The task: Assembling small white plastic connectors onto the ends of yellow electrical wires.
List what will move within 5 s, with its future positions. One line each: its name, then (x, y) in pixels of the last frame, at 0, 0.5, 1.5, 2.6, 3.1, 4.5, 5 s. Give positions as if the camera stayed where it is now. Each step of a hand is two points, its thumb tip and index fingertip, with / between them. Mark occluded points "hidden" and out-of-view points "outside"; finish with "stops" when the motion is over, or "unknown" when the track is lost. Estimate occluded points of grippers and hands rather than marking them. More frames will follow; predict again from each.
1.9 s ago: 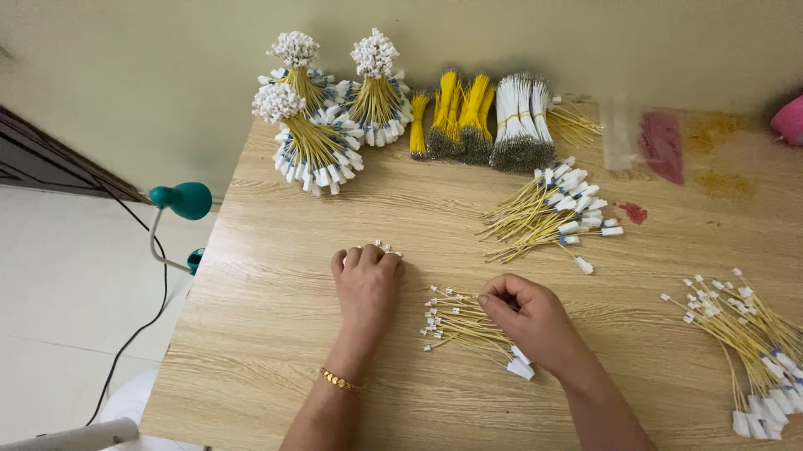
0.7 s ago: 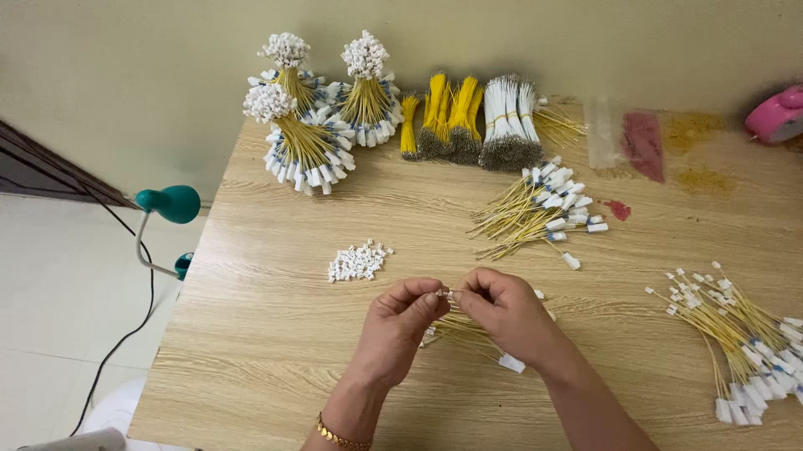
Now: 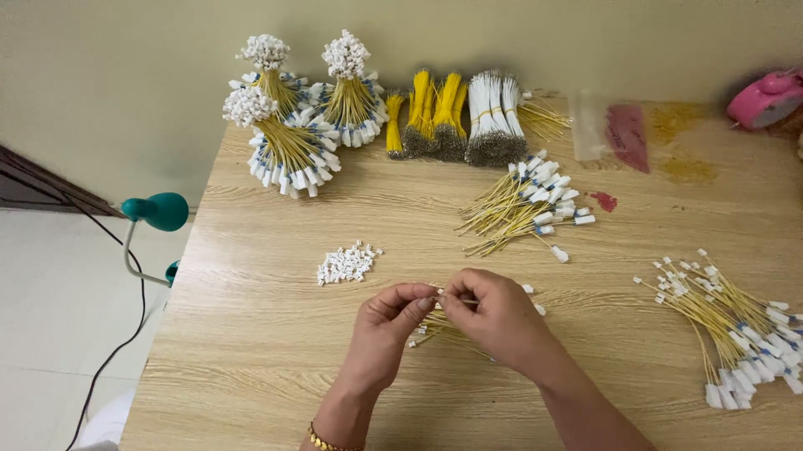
yellow wire with white plug: hidden hidden (523, 229) (471, 286) (478, 291) stops
right hand: (444, 301)/(452, 303) (444, 304)/(447, 306) (534, 232)/(543, 221) (477, 275)/(480, 257) (452, 289)/(455, 287) (453, 294)/(450, 301) (451, 298)/(448, 304)

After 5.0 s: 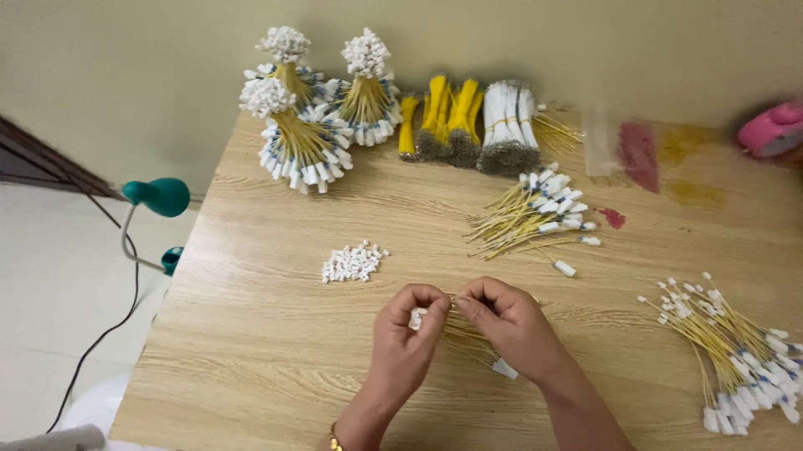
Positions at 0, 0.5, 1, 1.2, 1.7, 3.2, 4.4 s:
small white connector: hidden hidden hidden hidden (399, 257) (439, 299) (450, 301)
left hand: (442, 304)/(443, 303) (440, 303)/(443, 304) (393, 255)/(389, 247) (380, 251)/(372, 248) (397, 260)/(395, 261) (429, 300)/(436, 292) (441, 306)/(447, 300)

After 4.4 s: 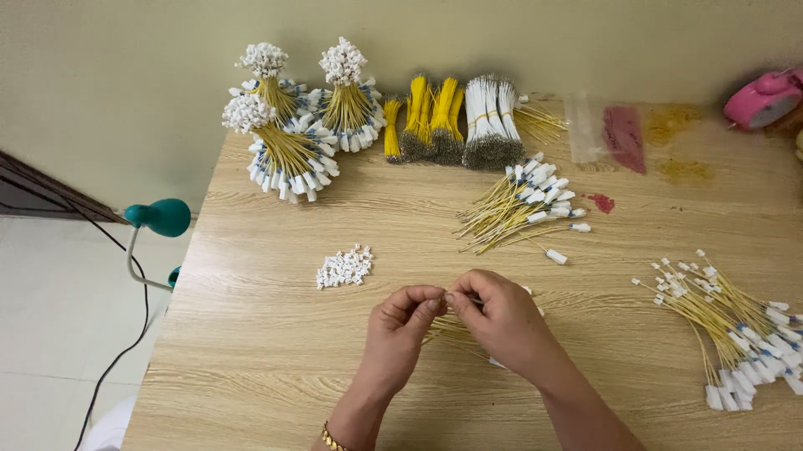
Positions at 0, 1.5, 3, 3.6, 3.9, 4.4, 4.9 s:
yellow wire with white plug: (538, 233) (538, 233) (509, 294) (479, 290) stops
left hand: (435, 303)/(441, 296) (427, 302)/(432, 296) (517, 299)/(518, 276) (440, 294)/(440, 297) (437, 299)/(438, 295) (431, 295)/(442, 293) (417, 294)/(430, 288)
right hand: (450, 298)/(460, 299) (444, 295)/(448, 300) (547, 303)/(549, 290) (515, 289)/(519, 270) (454, 294)/(456, 286) (457, 296)/(455, 298) (449, 296)/(451, 301)

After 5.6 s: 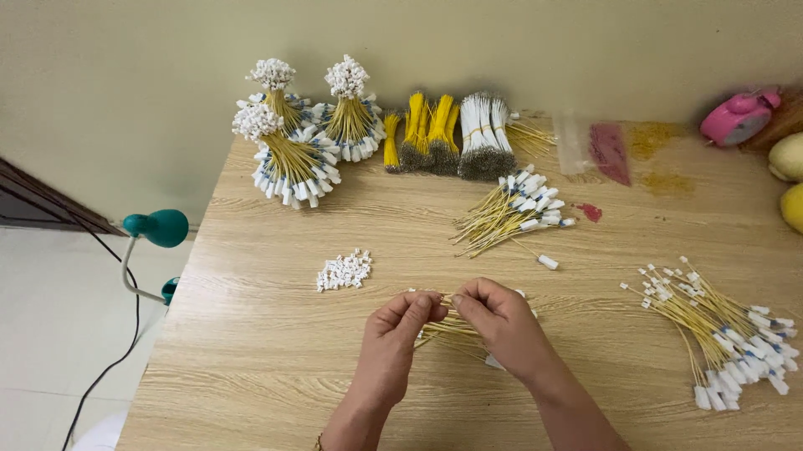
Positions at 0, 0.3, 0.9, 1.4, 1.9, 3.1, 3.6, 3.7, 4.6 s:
yellow wire with white plug: (482, 301) (480, 302) (474, 305) (474, 310) (475, 310) (474, 316) (471, 318) (471, 318) (474, 298)
small white connector: hidden hidden hidden hidden hidden (422, 317) (429, 317) (430, 317) (431, 293)
left hand: (424, 301)/(439, 301) (424, 302)/(435, 303) (408, 300)/(425, 308) (355, 301)/(354, 301) (356, 285)/(350, 284) (415, 320)/(420, 312) (419, 319)/(423, 314) (420, 319)/(425, 313) (424, 317)/(422, 300)
right hand: (458, 300)/(458, 311) (454, 301)/(455, 314) (441, 306)/(444, 314) (446, 313)/(448, 317) (445, 313)/(447, 317) (442, 317)/(447, 324) (440, 318)/(444, 323) (440, 317)/(443, 324) (545, 259)/(552, 255)

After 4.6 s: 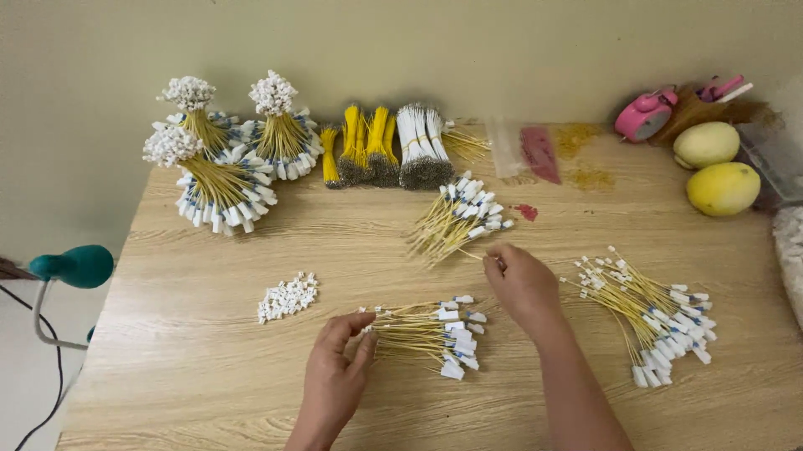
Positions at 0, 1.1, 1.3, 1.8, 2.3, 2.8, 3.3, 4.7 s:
yellow wire with white plug: (476, 256) (414, 315) (413, 319) (411, 316) (409, 316) (408, 320) (401, 322) (414, 319)
left hand: (372, 335)/(369, 317) (374, 329)/(381, 330) (373, 330)/(379, 329) (359, 327)/(366, 314) (353, 325)/(362, 320) (355, 331)/(361, 323) (357, 330)/(365, 337) (358, 327)/(366, 317)
right hand: (487, 261)/(494, 257) (422, 298)/(423, 289) (380, 329)/(385, 319) (381, 323)/(386, 322) (383, 326)/(386, 328) (382, 330)/(387, 331) (377, 332)/(381, 332) (387, 329)/(392, 335)

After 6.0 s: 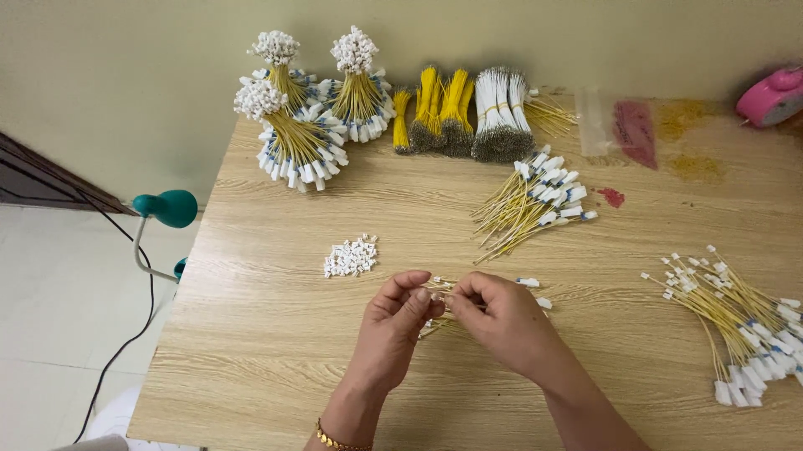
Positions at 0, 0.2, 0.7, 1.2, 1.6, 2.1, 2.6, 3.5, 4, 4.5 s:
yellow wire with white plug: (551, 225) (551, 225) (551, 225) (551, 225) (559, 224) (527, 245) (490, 278) (466, 292) (464, 297) (471, 289)
left hand: (422, 294)/(426, 279) (425, 295)/(427, 280) (428, 298)/(428, 278) (438, 302)/(439, 289) (423, 304)/(418, 294) (484, 286)/(475, 246) (426, 291)/(427, 295) (416, 296)/(424, 290) (415, 291)/(422, 296) (406, 282)/(419, 283)
right hand: (451, 302)/(457, 307) (452, 301)/(459, 307) (451, 301)/(455, 304) (469, 292)/(473, 297) (590, 227)/(592, 204) (566, 260)/(570, 245) (547, 282)/(545, 266) (443, 294)/(448, 293) (437, 301)/(438, 299) (445, 294)/(447, 296)

